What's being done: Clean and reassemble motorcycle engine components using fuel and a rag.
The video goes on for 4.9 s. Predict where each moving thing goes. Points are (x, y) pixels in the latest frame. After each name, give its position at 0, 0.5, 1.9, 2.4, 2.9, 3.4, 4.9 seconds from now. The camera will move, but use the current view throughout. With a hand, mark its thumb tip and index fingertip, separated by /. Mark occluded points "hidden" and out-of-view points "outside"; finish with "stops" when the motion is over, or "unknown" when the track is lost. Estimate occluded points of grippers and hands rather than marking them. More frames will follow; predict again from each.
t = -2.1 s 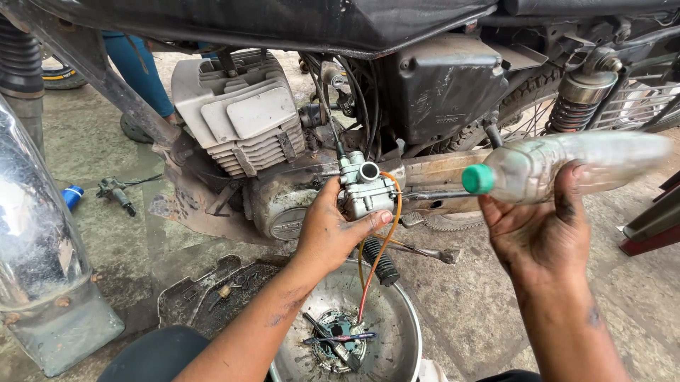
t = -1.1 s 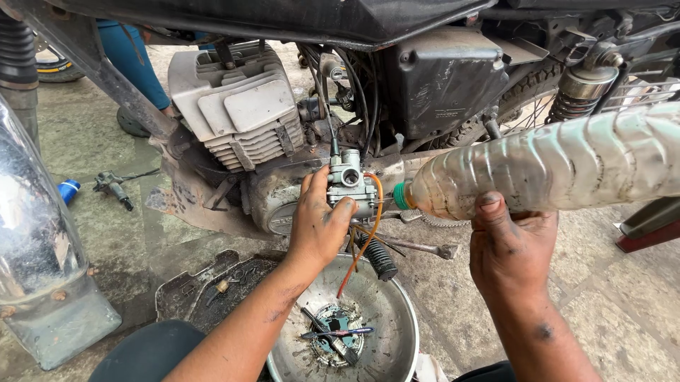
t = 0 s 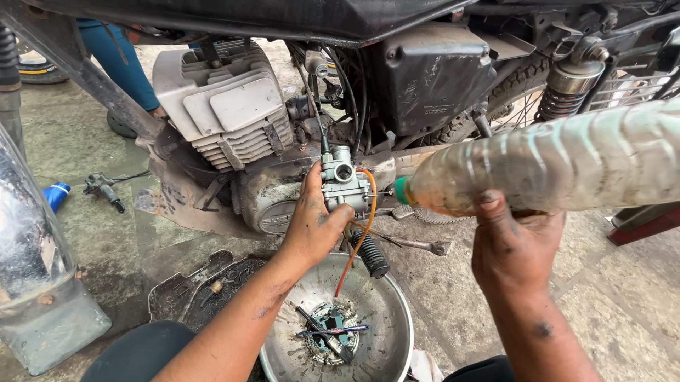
clear plastic bottle with green cap: (552, 166) (554, 160) (525, 174) (552, 167) (535, 172) (536, 165) (532, 172)
left hand: (347, 208)/(322, 161) (335, 193)/(326, 160) (336, 216)/(335, 156) (352, 201)/(338, 156) (361, 213)/(327, 166) (360, 219)/(333, 161) (331, 182)/(326, 178)
right hand: (499, 198)/(526, 148) (507, 183)/(518, 151) (541, 172)/(499, 162) (559, 168)/(522, 155) (480, 203)/(505, 161) (482, 193)/(505, 155) (476, 199)/(495, 160)

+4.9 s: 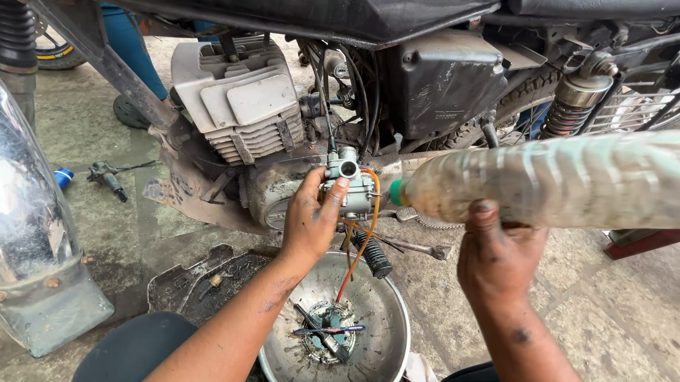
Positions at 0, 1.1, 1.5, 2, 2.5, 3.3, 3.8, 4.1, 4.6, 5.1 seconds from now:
clear plastic bottle with green cap: (552, 183) (534, 203) (538, 186) (549, 177) (562, 171) (568, 165) (573, 168) (584, 166) (576, 177) (583, 166)
silver carburetor with orange hoses: (348, 184) (346, 185) (347, 187) (344, 188) (339, 185) (337, 186) (334, 186) (334, 184) (331, 180) (341, 178)
left hand: (346, 182)/(339, 178) (358, 198)/(323, 177) (357, 198)/(327, 172) (346, 195)/(327, 168) (325, 150)/(339, 145) (319, 143)/(341, 150) (299, 150)/(342, 164) (293, 157)/(339, 173) (328, 175)/(324, 176) (333, 168)/(349, 176)
right hand: (495, 206)/(514, 168) (466, 215)/(514, 170) (470, 203)/(538, 162) (496, 195)/(547, 153) (516, 188)/(560, 148) (522, 182)/(557, 146) (527, 183)/(542, 150) (541, 182)/(554, 152) (519, 202)/(547, 148) (532, 192)/(547, 155)

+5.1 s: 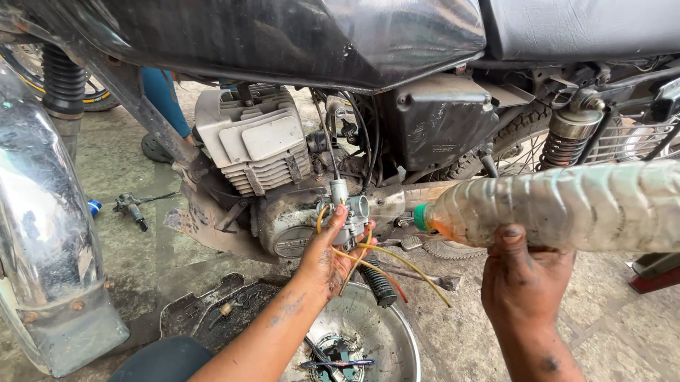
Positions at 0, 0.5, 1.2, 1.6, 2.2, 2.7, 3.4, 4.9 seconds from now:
clear plastic bottle with green cap: (558, 208) (554, 203) (558, 200) (562, 199) (539, 241) (537, 216) (529, 202) (578, 223)
silver carburetor with orange hoses: (344, 213) (349, 212) (351, 209) (346, 211) (348, 212) (349, 211) (351, 211) (359, 211)
left hand: (336, 205)/(353, 211) (332, 203)/(359, 213) (330, 198)/(357, 207) (323, 199)/(351, 212) (327, 198)/(349, 207) (329, 198)/(350, 208) (338, 213)/(359, 224) (344, 198)/(356, 200)
right hand: (512, 231)/(527, 197) (505, 227)/(518, 193) (499, 226)/(514, 188) (504, 221)/(523, 186) (451, 259)/(477, 221) (453, 255)/(471, 209) (469, 235)/(492, 191) (532, 236)/(575, 194)

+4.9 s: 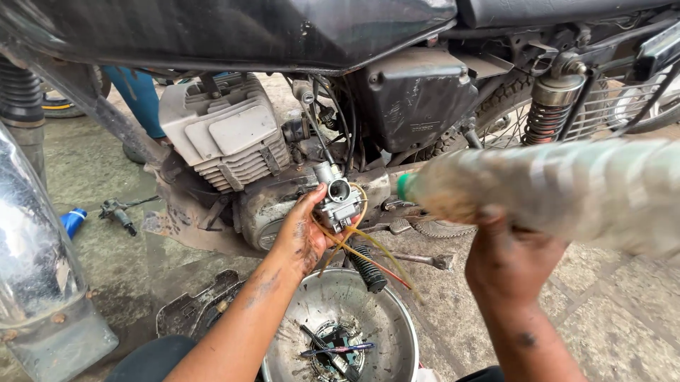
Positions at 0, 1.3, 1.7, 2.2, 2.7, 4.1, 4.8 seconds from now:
clear plastic bottle with green cap: (547, 191) (531, 175) (529, 176) (544, 177) (552, 169) (392, 110) (402, 82)
silver carburetor with orange hoses: (337, 198) (340, 205) (336, 204) (328, 204) (334, 204) (323, 220) (323, 217)
left hand: (319, 187)/(334, 188) (323, 196)/(331, 196) (317, 194)/(336, 196) (344, 207)/(327, 203) (347, 206)/(312, 186) (309, 165)/(315, 160) (302, 133)/(312, 130)
right hand: (502, 208)/(545, 162) (467, 206)/(487, 168) (470, 206)/(490, 166) (497, 196)/(522, 161) (495, 192)/(519, 158) (350, 150)/(372, 124) (350, 114)/(380, 89)

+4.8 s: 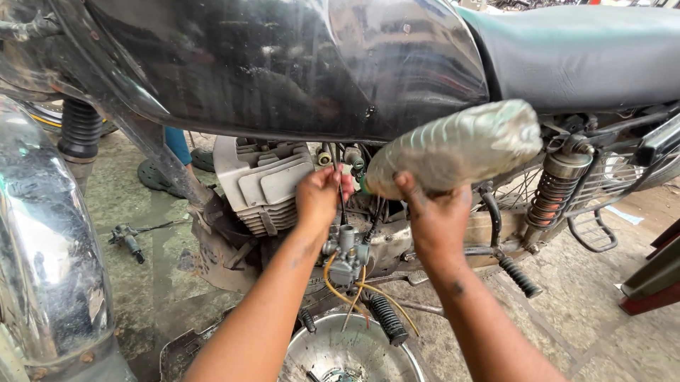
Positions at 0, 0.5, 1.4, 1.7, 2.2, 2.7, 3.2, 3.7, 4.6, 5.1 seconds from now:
clear plastic bottle with green cap: (452, 151) (457, 171) (501, 237) (527, 231) (534, 230) (450, 148) (375, 104) (385, 117) (504, 169) (449, 127)
silver carburetor with orange hoses: (345, 256) (347, 254) (329, 260) stops
throttle slide with spring and cable: hidden hidden hidden hidden (345, 209) (297, 222) (299, 202) (306, 208) (349, 223) (358, 215)
left hand: (338, 177)/(347, 175) (345, 197)/(349, 200) (365, 197)/(358, 180) (353, 157)/(346, 155) (331, 170)/(342, 170) (312, 196)/(316, 195) (301, 179)/(312, 197) (313, 193)/(320, 198) (340, 189)/(350, 185) (347, 199)/(354, 183)
right hand: (403, 174)/(428, 152) (411, 194)/(432, 172) (505, 230)/(481, 223) (532, 230)/(505, 217) (534, 228)/(506, 214) (399, 179)/(413, 157) (325, 156)/(355, 121) (330, 160)/(359, 132) (475, 180)/(486, 169) (397, 161)/(428, 132)

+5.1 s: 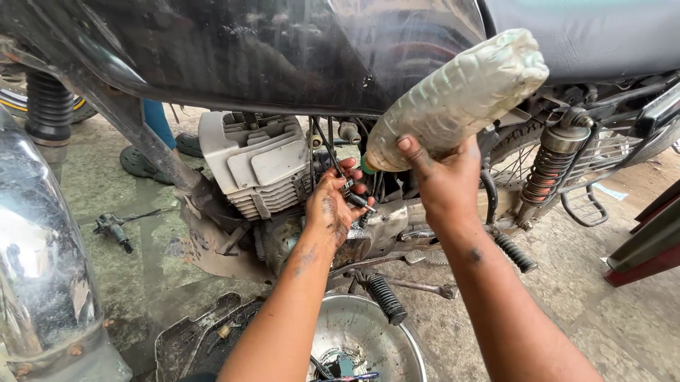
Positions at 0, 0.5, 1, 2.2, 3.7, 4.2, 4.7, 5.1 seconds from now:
clear plastic bottle with green cap: (455, 102) (453, 96) (466, 102) (486, 143) (487, 115) (477, 120) (463, 117) (464, 125)
left hand: (344, 181)/(351, 165) (347, 175)/(353, 171) (356, 175)/(360, 170) (344, 179)/(357, 169) (341, 165)/(360, 170) (348, 165)/(358, 174) (350, 175)/(354, 176) (349, 163)/(353, 171)
right hand: (400, 140)/(431, 108) (399, 141)/(428, 106) (411, 145)/(441, 114) (434, 177)/(454, 152) (420, 150)/(448, 126) (420, 152)/(447, 126) (409, 155)/(435, 130) (414, 159)/(441, 135)

